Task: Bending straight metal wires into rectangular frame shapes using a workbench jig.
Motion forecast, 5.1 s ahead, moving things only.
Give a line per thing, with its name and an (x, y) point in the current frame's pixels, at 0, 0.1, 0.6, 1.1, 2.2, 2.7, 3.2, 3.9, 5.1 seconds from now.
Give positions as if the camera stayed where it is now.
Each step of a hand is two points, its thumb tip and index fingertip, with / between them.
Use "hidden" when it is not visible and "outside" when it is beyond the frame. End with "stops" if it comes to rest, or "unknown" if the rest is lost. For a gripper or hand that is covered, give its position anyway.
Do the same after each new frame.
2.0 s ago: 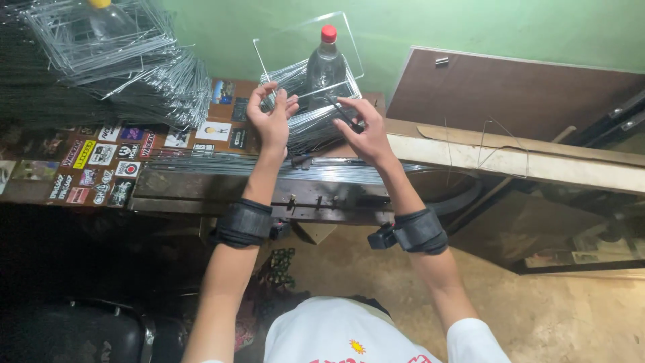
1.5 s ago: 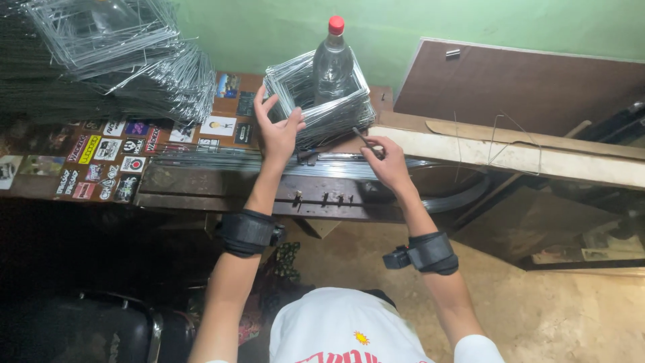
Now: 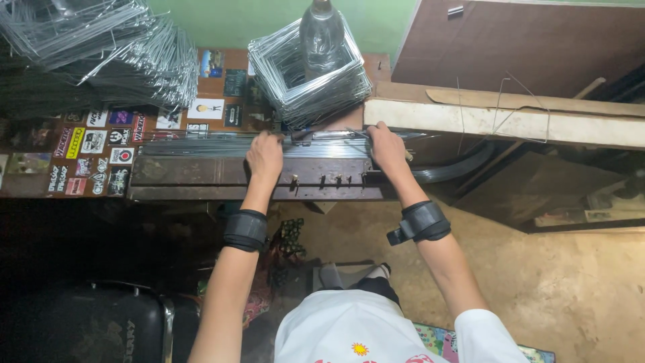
metal bending tool: (384, 147) (384, 147) (367, 133) (370, 137) (444, 159) (422, 175) (448, 173) (464, 165) (449, 171)
single metal wire: hidden hidden hidden hidden (371, 161) (410, 174) (424, 174) (442, 170) (426, 175)
left hand: (279, 143)/(281, 138) (280, 143)/(282, 138) (279, 141)/(279, 137) (278, 142)/(280, 137) (296, 155)/(295, 155) (336, 164)/(331, 167) (333, 170)/(328, 173) (327, 171)/(321, 161) (322, 172)/(291, 154)
right hand: (374, 138)/(369, 134) (375, 139)/(369, 134) (366, 135)/(368, 130) (366, 139)/(369, 134) (434, 164)/(442, 159) (406, 174)/(412, 173) (427, 171)/(438, 171) (443, 168)/(454, 166) (438, 175)/(443, 170)

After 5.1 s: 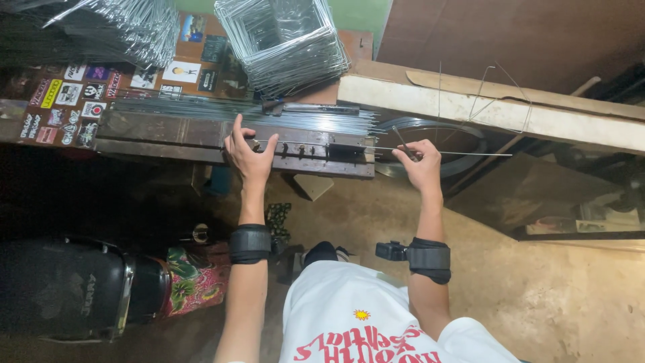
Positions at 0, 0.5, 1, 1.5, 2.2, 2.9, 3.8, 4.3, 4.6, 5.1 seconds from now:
metal bending tool: (407, 148) (397, 150) (397, 152) (397, 152) (395, 146) (396, 146) (392, 152) (389, 155) (410, 148) (412, 138)
single metal wire: (381, 148) (377, 149) (377, 149) (382, 149) (388, 147) (399, 146) (380, 151) (372, 152) stops
left hand: (275, 137)/(241, 113) (263, 136)/(257, 124) (272, 136)/(264, 139) (271, 136)/(264, 136) (272, 136)/(266, 136) (271, 136)/(264, 136) (269, 140)/(267, 136) (270, 138)/(258, 129) stops
right hand: (395, 151)/(402, 146) (385, 151)/(390, 148) (385, 151)/(391, 149) (385, 151)/(389, 147) (386, 147)/(389, 142) (385, 144)/(389, 140) (381, 153)/(385, 149) (379, 156)/(383, 149) (400, 153)/(407, 142) (407, 150)/(394, 139)

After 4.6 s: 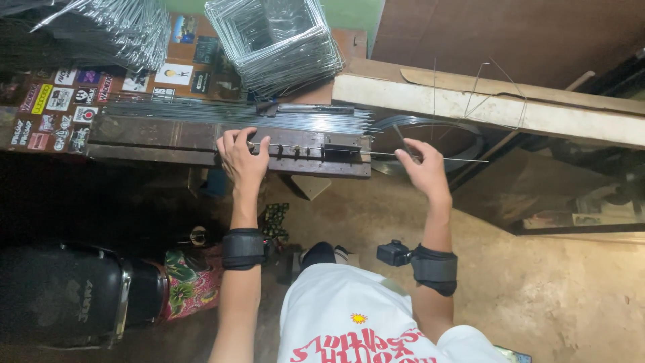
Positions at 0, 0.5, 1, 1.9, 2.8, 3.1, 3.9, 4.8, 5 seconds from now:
metal bending tool: (408, 147) (409, 137) (398, 129) (383, 117) (383, 122) (382, 123) (381, 125) (393, 134) (397, 139)
single metal wire: (370, 153) (371, 152) (371, 153) (374, 156) (373, 155) (375, 153) (375, 155) (378, 163) (379, 166)
right hand: (398, 153)/(405, 141) (405, 150)/(392, 139) (382, 146)/(384, 144) (381, 140)/(378, 138) (377, 143)/(376, 137) (376, 139)/(375, 132) (376, 139)/(377, 130) (379, 146)/(386, 136) (381, 149)/(392, 141)

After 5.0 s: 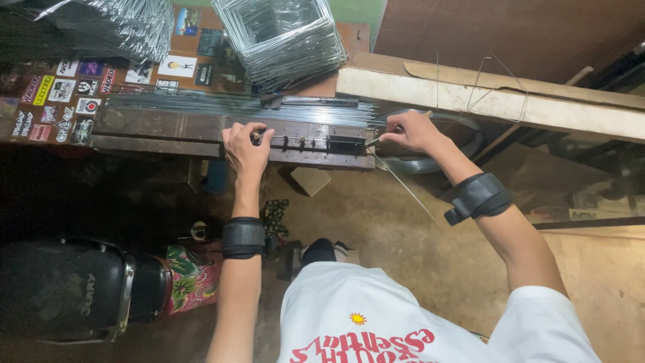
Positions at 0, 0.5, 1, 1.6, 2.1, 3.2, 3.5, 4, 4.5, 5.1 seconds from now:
metal bending tool: (397, 130) (400, 140) (400, 150) (399, 159) (397, 162) stops
single metal wire: (379, 157) (375, 164) (370, 165) (366, 165) stops
right hand: (381, 140)/(392, 132) (382, 146)/(395, 140) (381, 148)/(396, 147) (379, 153)/(392, 155) (377, 154)/(391, 159) stops

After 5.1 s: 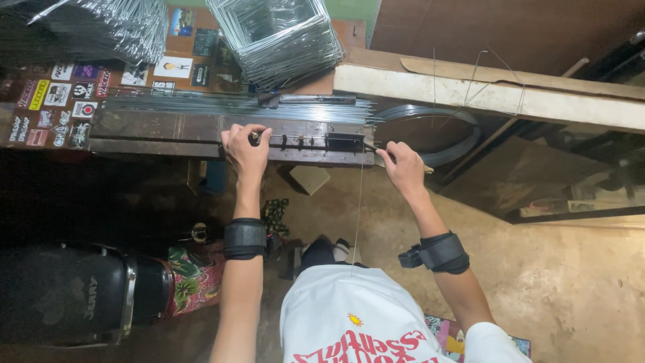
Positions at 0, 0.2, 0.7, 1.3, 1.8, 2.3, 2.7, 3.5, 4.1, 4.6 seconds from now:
metal bending tool: (396, 157) (396, 157) (391, 173) (375, 179) (382, 170) (393, 144) (371, 149) (357, 148) stops
single metal wire: (363, 161) (363, 162) (362, 162) (363, 165) (365, 162) (339, 138) (322, 140) (313, 141) (309, 146) (308, 148)
left hand: (271, 132)/(265, 131) (271, 132)/(264, 132) (269, 134)/(263, 134) (273, 137)/(266, 134) (273, 140)/(275, 137) (291, 161)/(286, 154) (308, 144)/(304, 132) (309, 146)/(309, 137) (305, 142)/(315, 137) (305, 142)/(314, 138)
right hand: (378, 150)/(391, 155) (380, 153)/(392, 155) (375, 169)/(381, 167) (358, 184)/(361, 177) (364, 167)/(369, 160) (393, 145)/(384, 128) (365, 144)/(354, 132) (357, 150)/(349, 134) (360, 151)/(348, 130) (354, 147)/(348, 129)

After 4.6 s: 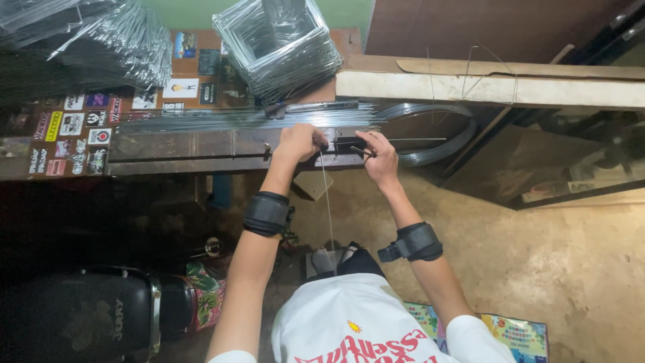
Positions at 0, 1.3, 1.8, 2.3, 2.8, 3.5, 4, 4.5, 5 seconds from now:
metal bending tool: (367, 152) (411, 118) (399, 113) (387, 106) (387, 110) (394, 111) (401, 113) (410, 118) (420, 131)
single metal wire: (321, 153) (325, 150) (325, 153) (325, 153) (326, 154) (329, 153) (331, 151) stops
left hand: (316, 148)/(325, 143) (319, 148)/(327, 144) (320, 151)/(325, 144) (321, 150)/(326, 143) (321, 150)/(327, 142) (324, 148)/(330, 142) (329, 148)/(332, 139) stops
right hand: (367, 148)/(359, 132) (389, 137)/(397, 130) (384, 139)/(398, 124) (380, 136)/(387, 118) (381, 136)/(383, 119) (384, 135)/(394, 118) (388, 136)/(401, 120) (391, 134)/(408, 122) (393, 138)/(414, 135)

